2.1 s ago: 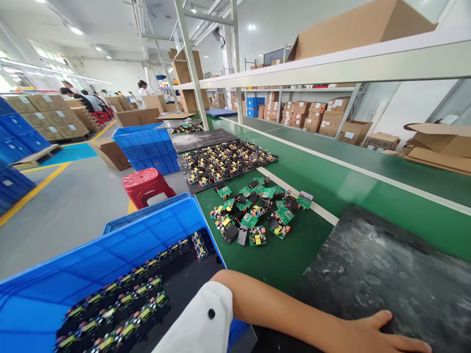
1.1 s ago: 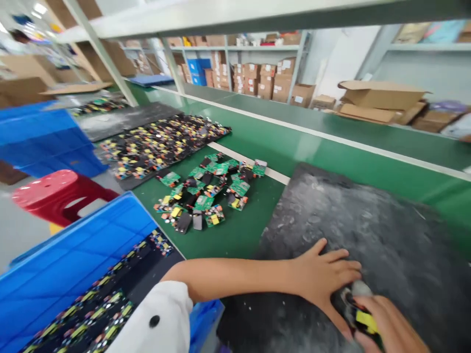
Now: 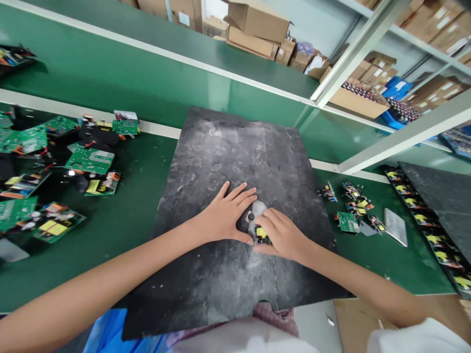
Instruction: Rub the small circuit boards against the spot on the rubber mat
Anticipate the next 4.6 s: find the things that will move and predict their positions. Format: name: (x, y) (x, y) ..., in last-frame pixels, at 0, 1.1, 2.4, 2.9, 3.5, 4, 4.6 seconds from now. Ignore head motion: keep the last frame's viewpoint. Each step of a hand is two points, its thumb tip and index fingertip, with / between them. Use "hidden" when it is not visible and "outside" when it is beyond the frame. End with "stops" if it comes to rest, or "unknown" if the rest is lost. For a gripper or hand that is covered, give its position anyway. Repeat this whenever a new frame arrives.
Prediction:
small circuit board with yellow transformer: (263, 234) (266, 205) (262, 232) (264, 210) (261, 228) (263, 211) (265, 210)
right hand: (253, 234)/(257, 217) (256, 231)/(258, 214) (254, 245)/(256, 222) (256, 231)/(259, 215) (254, 233)/(256, 220) (256, 226)/(257, 216) (259, 222)/(258, 214)

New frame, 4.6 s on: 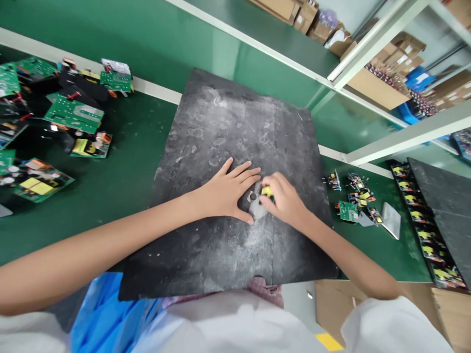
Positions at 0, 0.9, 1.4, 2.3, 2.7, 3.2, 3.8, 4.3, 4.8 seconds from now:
small circuit board with yellow transformer: (267, 191) (261, 222) (268, 184) (260, 223) (262, 218) (269, 186) (265, 216) (267, 188) (267, 194)
right hand: (259, 203)/(259, 195) (252, 215)/(257, 203) (256, 204)/(260, 192) (252, 220)/(257, 203) (252, 217)/(257, 204) (260, 198)/(263, 188) (254, 219)/(258, 204) (257, 203)/(261, 191) (257, 206)/(261, 194)

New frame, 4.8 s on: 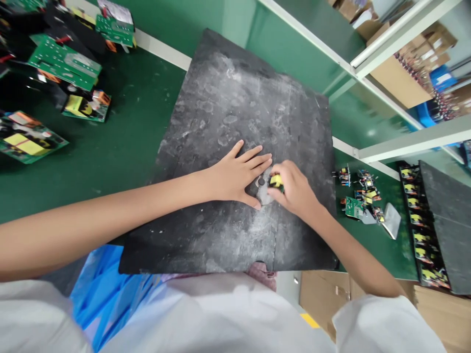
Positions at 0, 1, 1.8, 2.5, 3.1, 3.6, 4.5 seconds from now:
small circuit board with yellow transformer: (276, 180) (278, 181) (269, 204) (269, 206) (273, 192) (273, 193) (276, 179)
right hand: (265, 191)/(269, 180) (267, 193)/(271, 182) (264, 196)/(267, 187) (265, 198)/(266, 189) (264, 195)/(268, 184) stops

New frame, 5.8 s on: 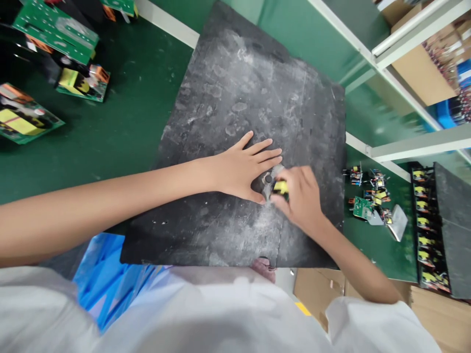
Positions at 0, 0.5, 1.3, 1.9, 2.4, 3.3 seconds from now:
small circuit board with yellow transformer: (281, 187) (289, 168) (281, 189) (306, 187) (319, 188) (328, 176)
right hand: (273, 187)/(277, 176) (274, 181)/(281, 172) (273, 189)/(279, 178) (331, 175)/(296, 178) (342, 161)/(304, 177) (338, 167)/(325, 167)

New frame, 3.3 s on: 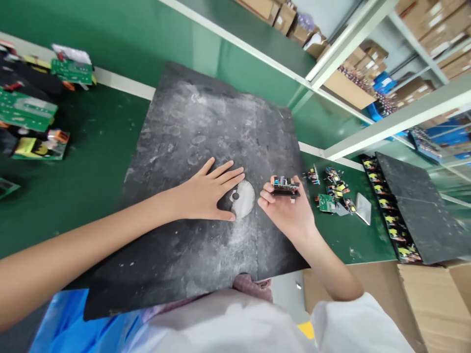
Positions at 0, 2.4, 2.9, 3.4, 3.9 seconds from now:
small green circuit board with black flap: (26, 110) outside (281, 163) (287, 158) (279, 164)
left hand: (234, 217)/(244, 175) (73, 94)/(26, 68) (295, 136)/(292, 169) (292, 129)/(288, 164) (282, 183)/(292, 145)
right hand: (292, 176)/(277, 180) (303, 199)/(297, 192) (308, 147)/(303, 126) (360, 167)/(339, 136) (307, 134)/(284, 128)

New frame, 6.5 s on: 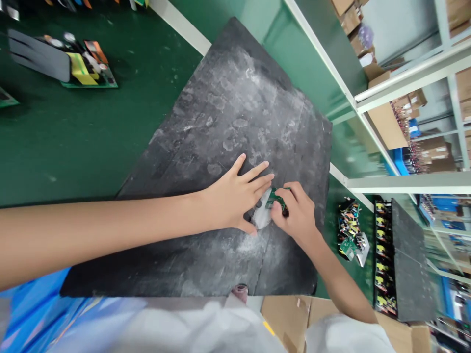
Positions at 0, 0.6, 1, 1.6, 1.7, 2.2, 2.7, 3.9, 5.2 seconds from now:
small green circuit board with black flap: (277, 202) (276, 212) (269, 234) (270, 235) (275, 213) (269, 236) (278, 211) (276, 215) (266, 243)
right hand: (274, 213)/(271, 207) (271, 216)/(268, 211) (267, 223)/(266, 216) (266, 223)/(266, 217) (272, 216)/(269, 211) (267, 223)/(266, 218) (274, 217)/(271, 213) (272, 216)/(271, 212) (262, 231)/(264, 225)

